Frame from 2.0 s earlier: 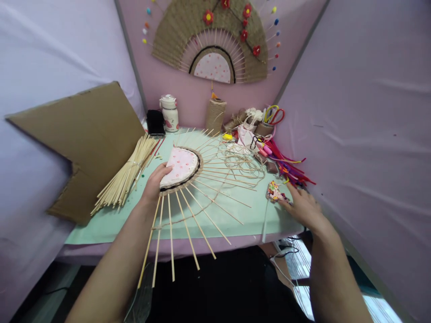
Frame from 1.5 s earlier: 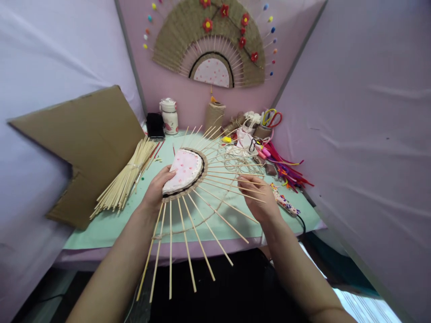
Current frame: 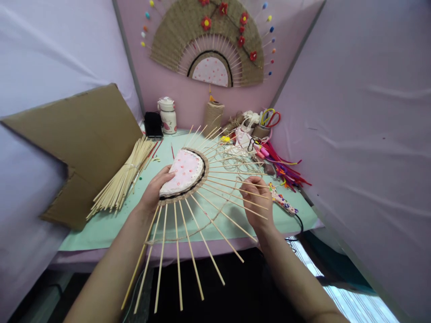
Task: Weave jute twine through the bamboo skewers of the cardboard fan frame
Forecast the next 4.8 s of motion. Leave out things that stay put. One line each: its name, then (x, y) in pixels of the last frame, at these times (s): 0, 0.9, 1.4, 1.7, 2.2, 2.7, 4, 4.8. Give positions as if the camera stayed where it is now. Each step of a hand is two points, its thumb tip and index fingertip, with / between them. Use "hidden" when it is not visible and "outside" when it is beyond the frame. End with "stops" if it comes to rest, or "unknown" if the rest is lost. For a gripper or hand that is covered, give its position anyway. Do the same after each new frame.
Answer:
cardboard fan frame with bamboo skewers: (194, 179) (195, 179) (191, 175) (181, 170) (199, 94) (201, 157) (206, 165) (208, 169)
left hand: (176, 173)/(180, 168) (177, 174)/(181, 168) (173, 169)/(175, 166) (164, 165)/(166, 163) (186, 91)/(187, 89) (190, 155)/(196, 152) (197, 161)/(191, 153) (201, 166)/(194, 158)
right hand: (243, 182)/(246, 183) (236, 183)/(236, 187) (240, 178)/(237, 177) (262, 160)/(263, 159) (273, 167)/(271, 165) (264, 166)/(265, 165) (271, 176)/(268, 176) (240, 179)/(238, 184)

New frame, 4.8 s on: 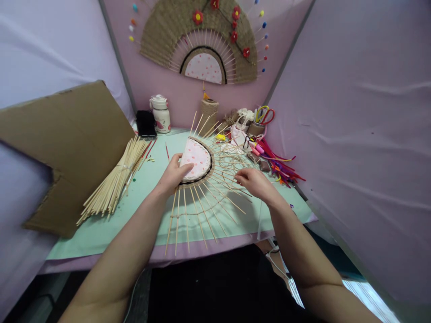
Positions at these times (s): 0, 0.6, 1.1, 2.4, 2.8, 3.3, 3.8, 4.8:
cardboard fan frame with bamboo skewers: (203, 168) (205, 168) (206, 168) (204, 167) (203, 167) (200, 164) (196, 171) (197, 174)
floral patterned hot glue gun: (278, 197) (278, 197) (278, 197) (278, 197) (272, 192) (274, 189) (273, 165) hidden
loose jute twine: (232, 165) (233, 166) (234, 165) (241, 168) (254, 168) stops
left hand: (196, 165)/(189, 157) (198, 165)/(191, 157) (198, 165)/(191, 157) (194, 163)/(190, 157) (192, 160)/(191, 158) (189, 160)/(193, 159) (196, 169)/(204, 168) (203, 175)/(211, 177)
right hand: (237, 177)/(235, 182) (237, 177)/(237, 185) (238, 177)/(240, 187) (277, 169)/(272, 176) (268, 199)/(272, 187) (272, 193)/(270, 189) (263, 173)/(254, 175) unknown

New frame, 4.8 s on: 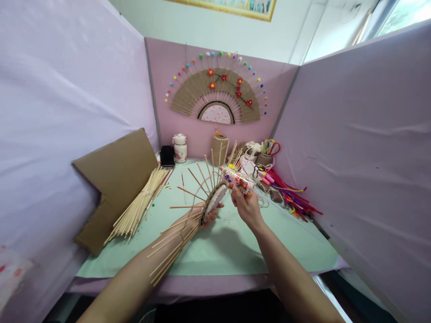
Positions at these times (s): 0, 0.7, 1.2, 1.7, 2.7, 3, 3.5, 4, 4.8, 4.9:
cardboard fan frame with bamboo skewers: (209, 202) (210, 202) (210, 203) (210, 201) (218, 198) (221, 200) (219, 198) (219, 199) (222, 203) (221, 203)
floral patterned hot glue gun: hidden (240, 181) (241, 182) (259, 193) (275, 216) (281, 225) stops
loose jute twine: (260, 199) (260, 199) (260, 199) (260, 199) (244, 187) (248, 189) stops
left hand: (215, 202)/(222, 206) (215, 203)/(222, 207) (216, 204)/(222, 207) (214, 202)/(220, 203) (212, 190)/(211, 194) (212, 190)/(211, 195) (211, 189)/(210, 194) (211, 189)/(209, 194) (213, 192)/(211, 197) (214, 192)/(211, 197)

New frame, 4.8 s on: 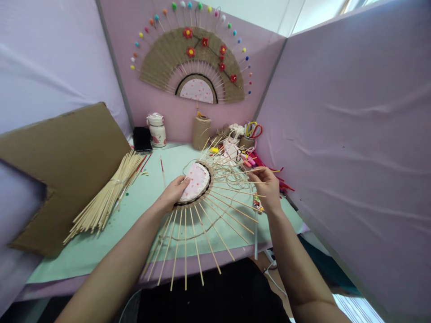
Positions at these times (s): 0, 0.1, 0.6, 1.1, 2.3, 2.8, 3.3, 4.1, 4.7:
cardboard fan frame with bamboo skewers: (203, 188) (203, 188) (202, 187) (200, 184) (205, 189) (204, 190) (191, 189) (192, 194) (192, 189)
left hand: (193, 177)/(192, 182) (194, 177)/(192, 183) (193, 176)/(191, 181) (189, 174)/(188, 177) (195, 179)/(193, 182) (194, 181)/(191, 182) (182, 179)/(180, 182) (184, 187)/(184, 180) (200, 209)/(211, 209)
right hand: (249, 173)/(252, 173) (245, 173)/(248, 172) (243, 173)/(245, 171) (242, 190)/(241, 187) (238, 189)/(239, 190) (237, 191)/(238, 191) (230, 194)/(235, 184) (233, 197)/(231, 196) (234, 198)/(232, 194)

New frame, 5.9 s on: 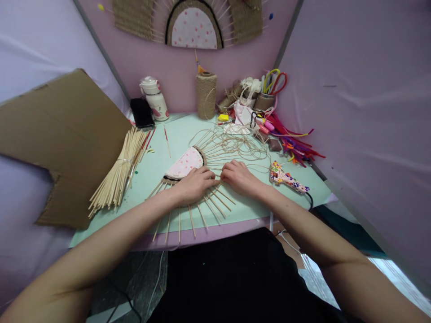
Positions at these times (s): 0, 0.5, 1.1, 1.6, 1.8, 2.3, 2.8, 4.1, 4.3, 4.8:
floral patterned hot glue gun: (286, 178) (286, 178) (286, 178) (285, 176) (290, 177) (292, 163) (242, 173) (237, 176) (237, 176) (233, 177)
left hand: (209, 185)/(220, 184) (210, 180)/(219, 177) (214, 181)/(226, 179) (212, 180)/(222, 176) (210, 181)/(221, 177) (212, 183)/(225, 179) (218, 186)/(227, 183) stops
right hand: (222, 179)/(222, 181) (241, 170)/(235, 170) (242, 176)/(234, 175) (280, 184)/(287, 173) (288, 182)/(291, 167) (285, 171)/(281, 178) (241, 174)/(241, 185) (239, 176)/(244, 189) (238, 177)/(244, 189) (235, 177)/(243, 188)

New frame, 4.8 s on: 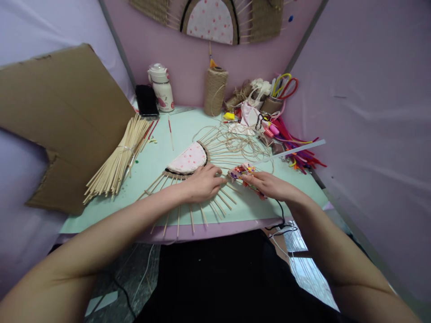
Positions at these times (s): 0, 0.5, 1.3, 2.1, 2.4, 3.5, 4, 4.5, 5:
cardboard fan frame with bamboo skewers: (201, 161) (201, 161) (201, 163) (200, 166) (203, 170) (203, 174) (201, 172) (200, 171) (200, 167)
floral patterned hot glue gun: (245, 175) (241, 172) (295, 183) (323, 192) stops
left hand: (222, 186)/(228, 183) (221, 186)/(226, 184) (196, 156)/(190, 143) (195, 158)/(194, 158) (198, 161)/(197, 160) (197, 163)/(198, 159) (195, 162)/(197, 159) (194, 161)/(197, 156) (196, 158)/(196, 157)
right hand: (240, 176)/(246, 188) (238, 174)/(246, 187) (294, 189)/(300, 180) (270, 163)/(267, 161) (266, 164)/(266, 162) (248, 173)/(249, 177) (254, 175)/(252, 166) (260, 171)/(258, 169) (264, 178)/(266, 176)

